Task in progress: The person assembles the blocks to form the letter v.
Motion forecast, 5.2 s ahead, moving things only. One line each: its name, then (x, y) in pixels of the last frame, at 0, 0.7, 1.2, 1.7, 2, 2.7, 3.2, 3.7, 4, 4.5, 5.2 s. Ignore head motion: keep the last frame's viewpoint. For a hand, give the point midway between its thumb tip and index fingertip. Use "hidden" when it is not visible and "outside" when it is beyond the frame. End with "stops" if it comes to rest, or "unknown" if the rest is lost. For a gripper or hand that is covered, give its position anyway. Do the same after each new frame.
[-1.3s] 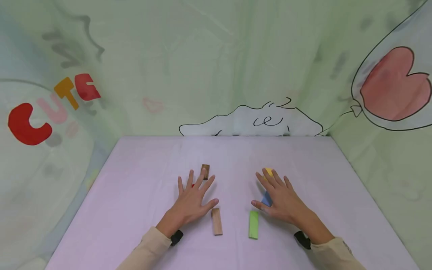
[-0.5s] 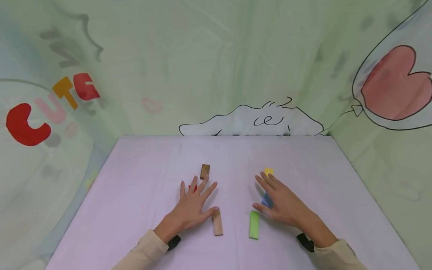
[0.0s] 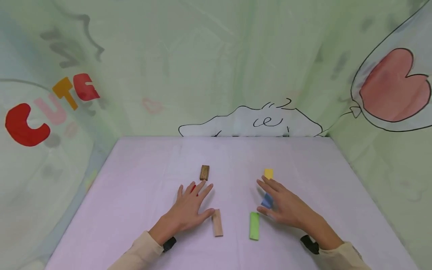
light tan wooden block: (217, 224) (217, 224) (217, 224) (217, 224) (217, 223) (217, 223) (215, 219) (217, 214) (219, 210) (222, 205) (226, 200)
green block: (254, 226) (254, 226) (254, 226) (254, 226) (254, 226) (254, 226) (253, 221) (248, 215) (246, 209) (241, 205) (240, 200)
left hand: (223, 196) (226, 207) (226, 218) (227, 222) (228, 223) (228, 222) (226, 218) (228, 213) (230, 210) (233, 205) (236, 200)
right hand: (268, 194) (269, 201) (264, 221) (264, 227) (262, 228) (261, 228) (260, 222) (256, 217) (254, 211) (250, 205) (248, 201)

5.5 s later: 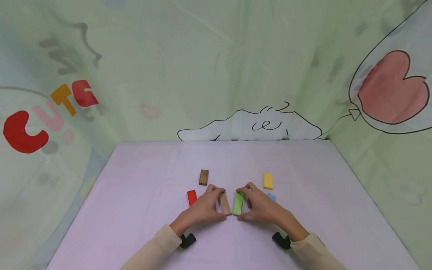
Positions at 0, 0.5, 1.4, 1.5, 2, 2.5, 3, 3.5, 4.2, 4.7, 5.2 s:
right hand: (247, 204) (247, 204) (246, 204) (246, 204) (246, 204) (247, 204) (247, 203) (248, 199) (265, 180) (272, 181) (277, 180)

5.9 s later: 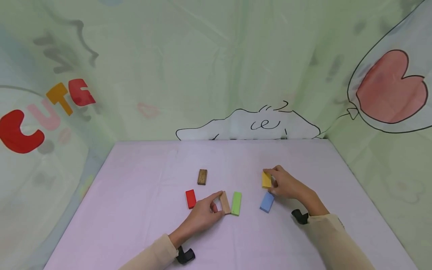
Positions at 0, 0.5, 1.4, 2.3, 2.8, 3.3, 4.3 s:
yellow block: (267, 179) (267, 180) (267, 180) (264, 178) (259, 178) (252, 181) (242, 184)
right hand: (275, 181) (276, 182) (277, 182) (275, 179) (270, 178) (261, 182) (252, 184)

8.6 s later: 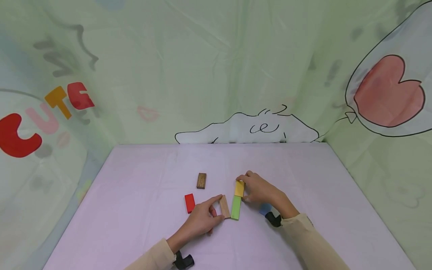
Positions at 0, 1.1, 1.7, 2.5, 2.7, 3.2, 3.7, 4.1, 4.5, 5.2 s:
right hand: (249, 191) (250, 190) (250, 191) (254, 190) (259, 191) (268, 197) (273, 205) (276, 208) stops

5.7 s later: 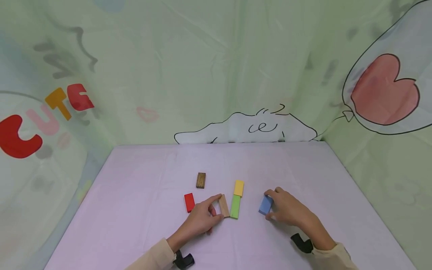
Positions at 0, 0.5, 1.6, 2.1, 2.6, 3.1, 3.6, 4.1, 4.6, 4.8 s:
blue block: (266, 205) (264, 203) (256, 191) (253, 185) (249, 179) (245, 174) (243, 172) stops
right hand: (275, 207) (273, 204) (266, 192) (262, 187) (258, 180) (255, 175) (252, 173) stops

